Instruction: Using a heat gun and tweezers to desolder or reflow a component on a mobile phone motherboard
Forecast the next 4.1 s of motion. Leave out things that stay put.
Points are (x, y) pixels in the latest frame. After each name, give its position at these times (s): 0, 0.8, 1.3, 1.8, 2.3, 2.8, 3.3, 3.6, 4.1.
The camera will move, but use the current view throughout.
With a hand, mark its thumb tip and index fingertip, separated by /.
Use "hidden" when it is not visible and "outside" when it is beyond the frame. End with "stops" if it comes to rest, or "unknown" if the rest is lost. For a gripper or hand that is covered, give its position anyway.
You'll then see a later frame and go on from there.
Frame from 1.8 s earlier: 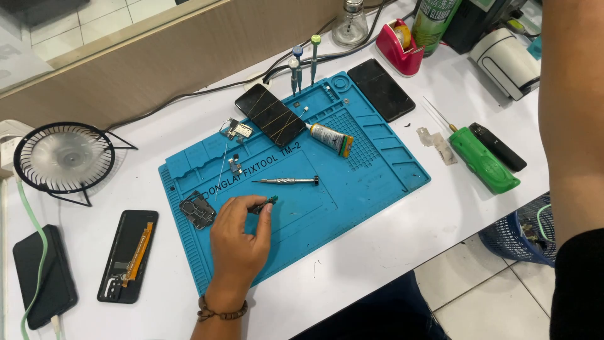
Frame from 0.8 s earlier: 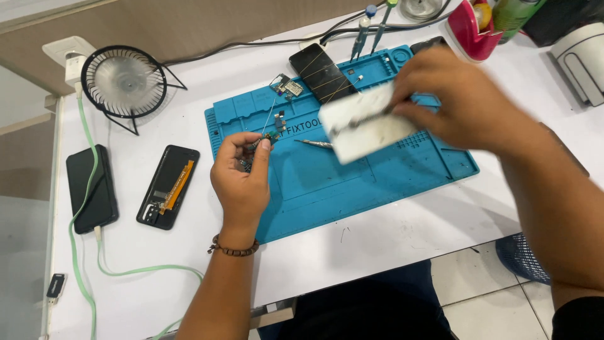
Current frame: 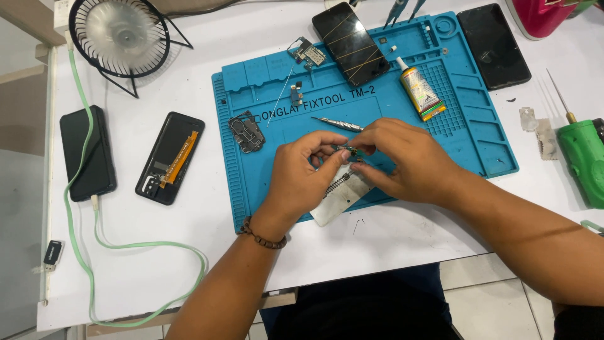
small green circuit board: (347, 149) (370, 155) (365, 162) (364, 167) (362, 170) stops
metal circuit board holder with spring clamp: (342, 192) (350, 180) (343, 187) stops
left hand: (346, 152)/(346, 141) (342, 185)/(336, 186) (348, 174)/(347, 162) (352, 173)/(359, 164) (354, 173)/(353, 175) (354, 167)/(357, 169) (344, 184)/(340, 176) (345, 182)/(340, 179) (349, 180)/(342, 176)
right hand: (357, 165)/(351, 145) (379, 160)/(374, 145) (377, 154)/(377, 155) (368, 162)/(367, 158) (373, 166)/(358, 143) (374, 171)/(366, 164) (379, 186)/(378, 178) (375, 184)/(376, 177) (373, 185)/(376, 179)

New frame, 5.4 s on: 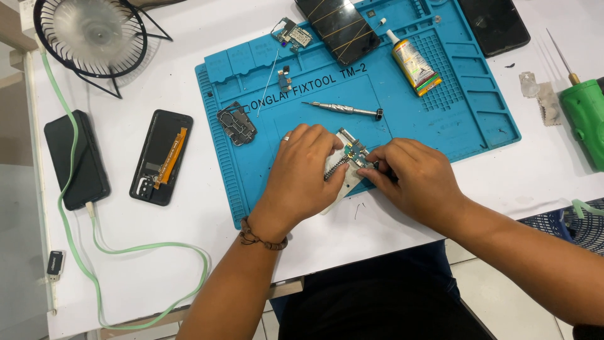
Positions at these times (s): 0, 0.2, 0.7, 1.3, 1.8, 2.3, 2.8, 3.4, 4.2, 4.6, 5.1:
metal circuit board holder with spring clamp: (341, 168) (340, 168) (341, 168) (342, 168) (343, 167) (346, 165) (342, 168) (341, 167) (333, 173) (328, 176) (327, 177)
left hand: (343, 166)/(342, 148) (343, 163)/(341, 156) (344, 163)/(338, 163) (345, 163)/(340, 162) (347, 159)/(342, 160) (348, 158)/(343, 159) (345, 172)/(334, 151) (328, 180)/(325, 180) (332, 175)/(329, 176) (326, 185)/(324, 185) (321, 185)/(322, 178)
right hand: (370, 166)/(372, 159) (370, 166)/(372, 159) (369, 168)/(372, 159) (369, 167)/(372, 159) (369, 168)/(372, 158) (381, 154)/(360, 133) (371, 161)/(360, 134) (375, 154)/(362, 135) (337, 167)/(336, 162) (337, 172)/(339, 164) (336, 168)/(341, 167)

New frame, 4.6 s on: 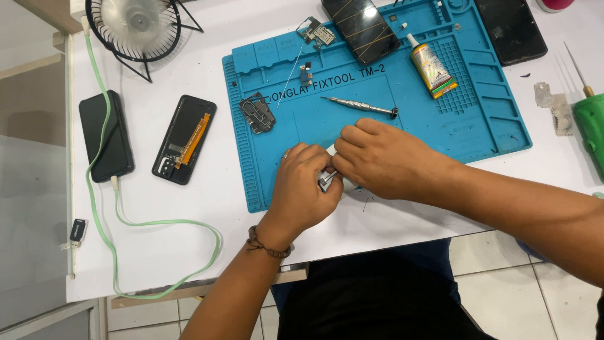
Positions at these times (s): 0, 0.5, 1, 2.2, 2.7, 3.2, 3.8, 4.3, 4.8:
metal circuit board holder with spring clamp: (340, 168) (338, 169) (348, 158) (426, 148) (417, 146) stops
green rotary tool with metal needle: (592, 130) (592, 130) (592, 130) outside outside outside outside outside outside
left hand: (336, 176)/(336, 176) (333, 176)/(334, 169) (337, 176)/(336, 172) (403, 150)/(402, 152) (397, 149)/(394, 151) (393, 151)/(390, 153) stops
right hand: (348, 165)/(350, 158) (347, 160)/(352, 160) (357, 160)/(366, 166) (600, 98)/outside (590, 36)/outside (597, 172)/outside (595, 206)/outside (591, 208)/outside (598, 207)/outside

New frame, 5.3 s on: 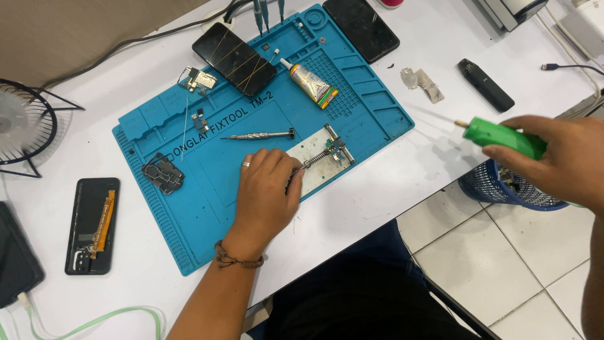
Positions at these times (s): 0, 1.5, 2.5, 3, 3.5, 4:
green rotary tool with metal needle: (505, 139) (426, 7) stops
right hand: (490, 147)/(506, 126) (395, 67)/(396, 61) (434, 232)/(451, 227) (472, 179)/(466, 136) (408, 151)/(403, 138) (394, 141)/(393, 137)

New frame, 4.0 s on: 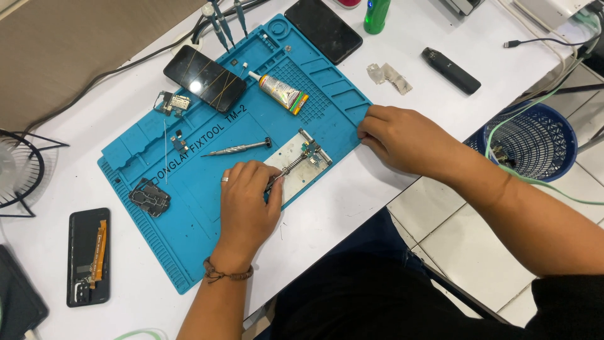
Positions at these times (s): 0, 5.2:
right hand: (364, 138)/(363, 134) outside

